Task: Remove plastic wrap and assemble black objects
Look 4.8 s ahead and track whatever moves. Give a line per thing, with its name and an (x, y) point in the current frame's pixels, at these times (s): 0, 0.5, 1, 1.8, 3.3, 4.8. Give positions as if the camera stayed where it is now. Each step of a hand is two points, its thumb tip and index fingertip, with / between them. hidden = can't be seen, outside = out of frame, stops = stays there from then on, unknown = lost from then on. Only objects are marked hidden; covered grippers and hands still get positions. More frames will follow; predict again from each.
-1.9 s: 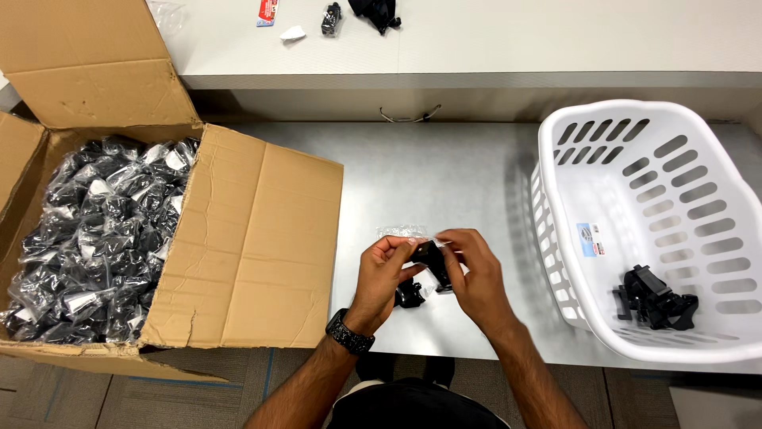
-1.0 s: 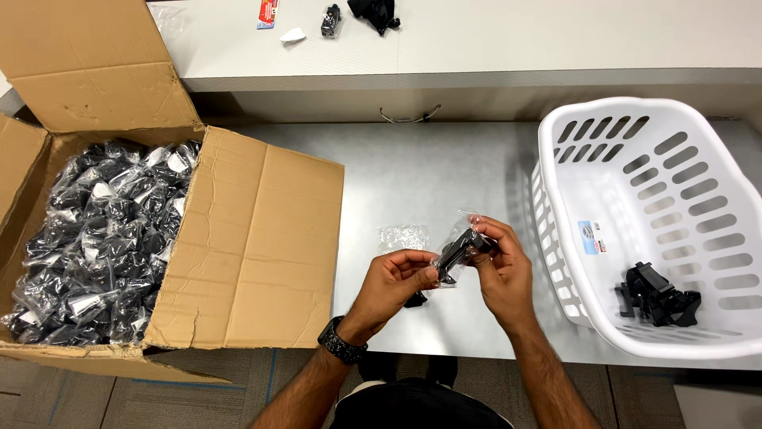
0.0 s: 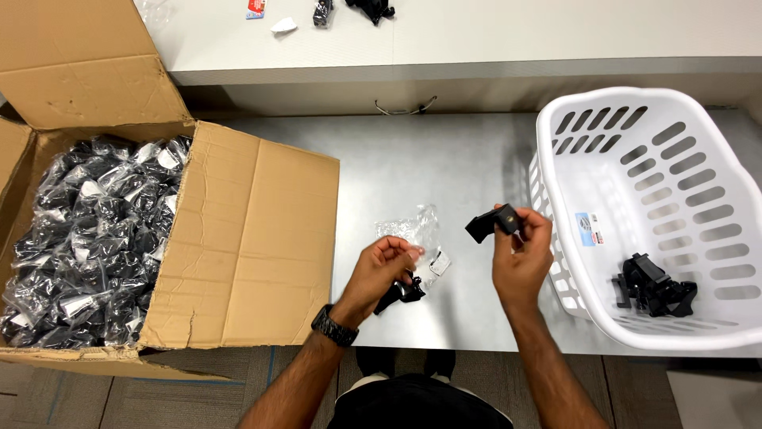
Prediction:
black phone clamp: (493, 223) (485, 249) (449, 250) (443, 244) (437, 258) (342, 273)
black head strap mount: (401, 292) (401, 292) (401, 292) (401, 292) (401, 292) (397, 271)
clear plastic wrapper: (424, 231) (415, 214) stops
left hand: (419, 255)/(414, 251) (425, 238)/(409, 214) (439, 260)/(447, 250) (431, 254)/(441, 259) (441, 264)/(451, 255) (347, 267)/(355, 263)
right hand: (497, 221)/(514, 212) (493, 242)/(499, 239) (452, 257)/(465, 240) (449, 254)/(457, 239) (472, 251)/(462, 238) (413, 270)/(416, 261)

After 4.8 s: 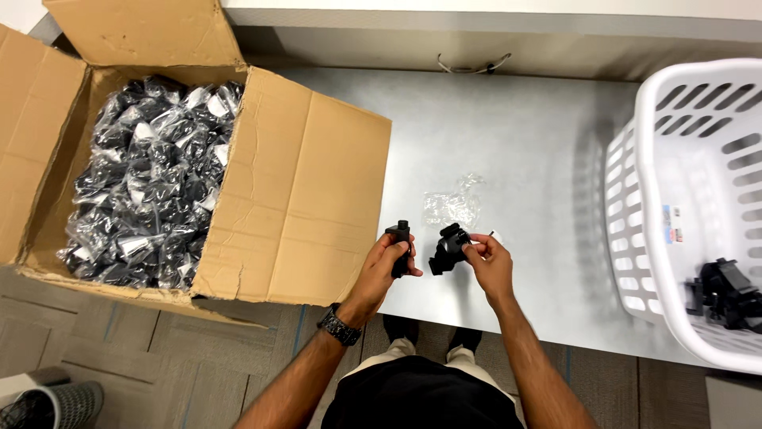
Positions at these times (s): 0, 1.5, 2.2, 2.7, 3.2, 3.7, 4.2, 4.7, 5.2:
black phone clamp: (399, 248) (489, 229) (474, 217) (462, 219) (484, 225) (493, 217) (502, 214) (509, 207) (539, 240)
black head strap mount: (449, 249) (535, 275) (532, 289) (532, 292) (534, 290) (521, 289) (514, 293) (505, 294) (495, 319)
left hand: (406, 243)/(413, 238) (478, 235)/(496, 236) (475, 217)/(489, 201) (463, 209)/(475, 209) (496, 216)/(487, 201) (512, 235)/(496, 196) (498, 231)/(504, 232) (521, 267)/(512, 231) (499, 273)/(515, 252)
right hand: (466, 249)/(469, 240) (534, 251)/(526, 250) (535, 247)/(527, 248) (529, 255)/(521, 254) (526, 256)/(518, 255) (526, 249)/(520, 245) (517, 252)/(512, 247) (514, 253)/(512, 246) (566, 235)/(571, 195)

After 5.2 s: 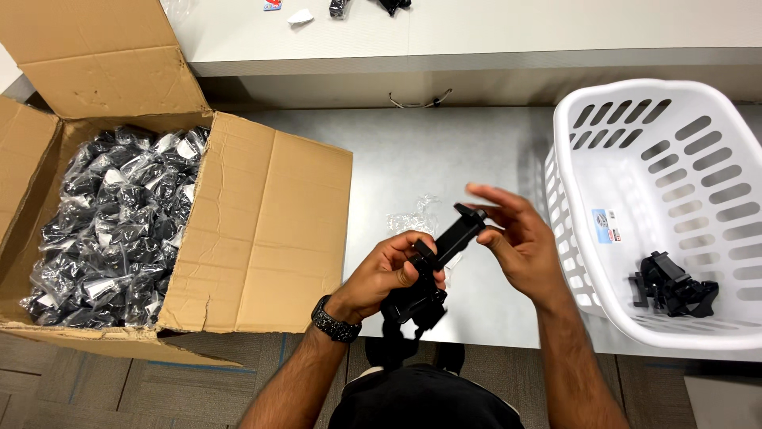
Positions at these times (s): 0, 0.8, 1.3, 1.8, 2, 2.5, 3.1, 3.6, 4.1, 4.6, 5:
black phone clamp: (454, 236) (460, 244) (478, 243) (463, 245) (463, 246) (462, 247) (456, 255) (452, 251) (454, 252) (454, 269) (455, 261)
black head strap mount: (412, 304) (398, 291) (402, 286) (403, 292) (403, 293) (404, 294) (398, 303) stops
left hand: (417, 265)/(437, 250) (412, 245)/(414, 253) (404, 243)/(418, 243) (419, 252)/(425, 256) (422, 254)/(427, 257) (423, 253)/(423, 253) (423, 264)/(438, 243) (408, 259)/(433, 235) (410, 255)/(433, 243) (408, 265)/(426, 253) (411, 258)/(433, 251)
right hand: (476, 230)/(477, 196) (481, 239)/(473, 216) (504, 235)/(495, 217) (483, 243)/(480, 217) (484, 242)/(481, 217) (483, 242)/(480, 220) (477, 230)/(471, 245) (464, 267)/(460, 243) (469, 276)/(470, 237) (481, 233)/(463, 256) (469, 267)/(467, 219)

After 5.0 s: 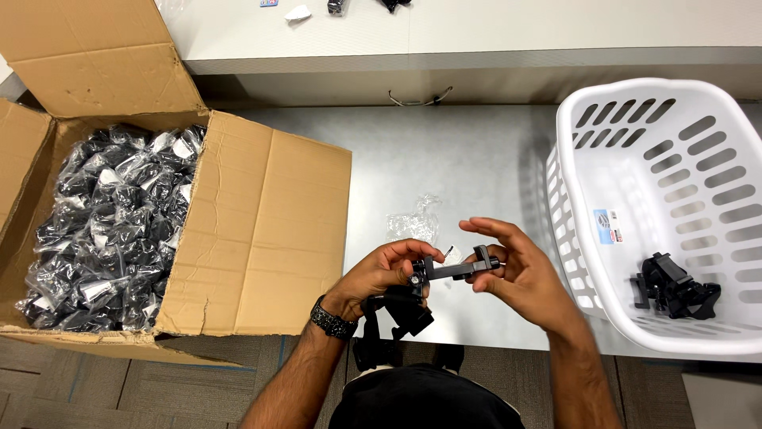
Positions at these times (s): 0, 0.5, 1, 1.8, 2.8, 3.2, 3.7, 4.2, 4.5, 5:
black phone clamp: (460, 267) (456, 262) (457, 265) (453, 268) (470, 253) (474, 270) (469, 264) (468, 253) (471, 258) (471, 260)
black head strap mount: (398, 312) (396, 310) (393, 310) (388, 307) (414, 280) (412, 286) (408, 295) (408, 298) (402, 287) (404, 289)
left hand: (415, 263)/(436, 255) (412, 265)/(429, 252) (419, 272)/(436, 252) (410, 270)/(432, 246) (448, 308)/(428, 253) (449, 300)/(438, 254) (438, 293)/(424, 255) (435, 287)/(423, 253) (436, 294)/(426, 252) (428, 306)/(429, 258)
right hand: (474, 273)/(471, 224) (479, 255)/(465, 243) (480, 247)/(472, 273) (476, 252)/(483, 284) (503, 250)/(493, 233) (506, 246)/(491, 243) (487, 282)/(490, 242) (484, 277)/(490, 236) (481, 277)/(489, 243) (493, 271)/(486, 259)

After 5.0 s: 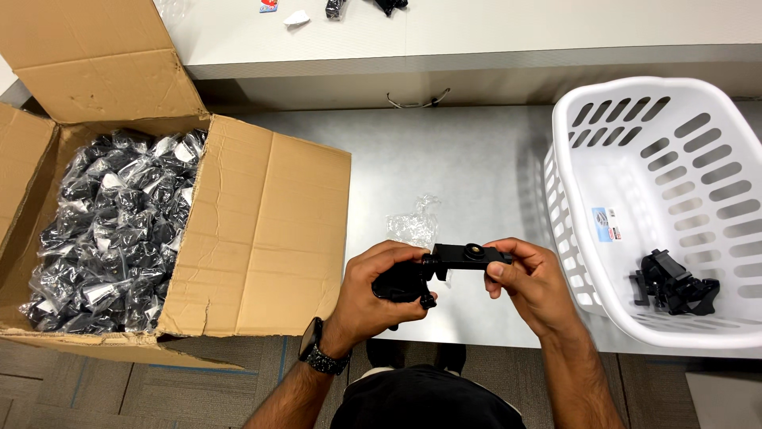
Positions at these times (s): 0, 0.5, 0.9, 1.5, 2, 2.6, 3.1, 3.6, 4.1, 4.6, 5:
black phone clamp: (468, 256) (469, 261) (477, 242) (473, 242) (469, 250) (473, 255) (476, 252) (470, 259) (476, 249) (452, 195) (441, 221)
black head strap mount: (401, 284) (405, 288) (418, 289) (413, 295) (415, 282) (419, 279) (407, 280) (407, 274) (407, 277) (426, 266) (446, 271)
left hand: (425, 300)/(426, 253) (432, 303)/(432, 257) (449, 310)/(438, 252) (443, 292)/(430, 248) (442, 294)/(436, 255) (444, 294)/(440, 249) (441, 291)/(432, 249) (432, 290)/(432, 248) (442, 282)/(433, 228) (413, 233)/(426, 217) (413, 239)/(428, 233)
right hand: (490, 266)/(483, 255) (494, 265)/(480, 261) (497, 243)/(490, 234) (490, 252)/(490, 227) (497, 242)/(482, 250) (491, 241)/(477, 266) (480, 272)/(488, 237) (487, 269)/(477, 254) (514, 244)/(475, 248) (425, 273)/(441, 241) (465, 254)/(460, 251)

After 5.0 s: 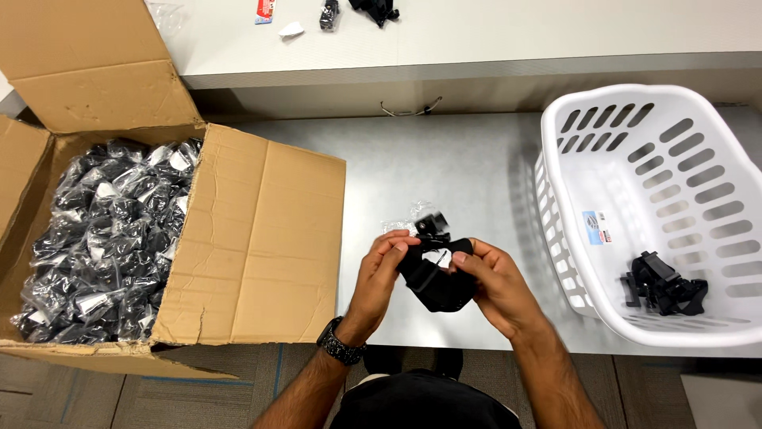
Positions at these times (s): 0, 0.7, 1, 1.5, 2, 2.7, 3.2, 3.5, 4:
black phone clamp: (432, 225) (433, 194) (430, 195) (434, 159) (456, 160) (481, 201) (448, 216) (425, 194) (442, 203)
black head strap mount: (438, 275) (459, 219) (461, 220) (438, 198) (441, 193) (460, 278) (448, 295) (442, 281) (434, 282)
left hand: (405, 244)/(420, 238) (455, 256)/(440, 245) (439, 234)/(431, 231) (446, 208)/(441, 188) (406, 203)/(388, 207) (413, 227)/(440, 232) (449, 234)/(457, 244) (441, 237)/(442, 226) (448, 250)/(450, 232)
right hand: (456, 258)/(452, 255) (472, 223)/(454, 195) (487, 198)/(456, 191) (489, 211)/(440, 196) (498, 194)/(474, 182) (484, 260)/(482, 284) (446, 303)/(465, 321) (449, 281)/(440, 266) (443, 261)/(439, 261)

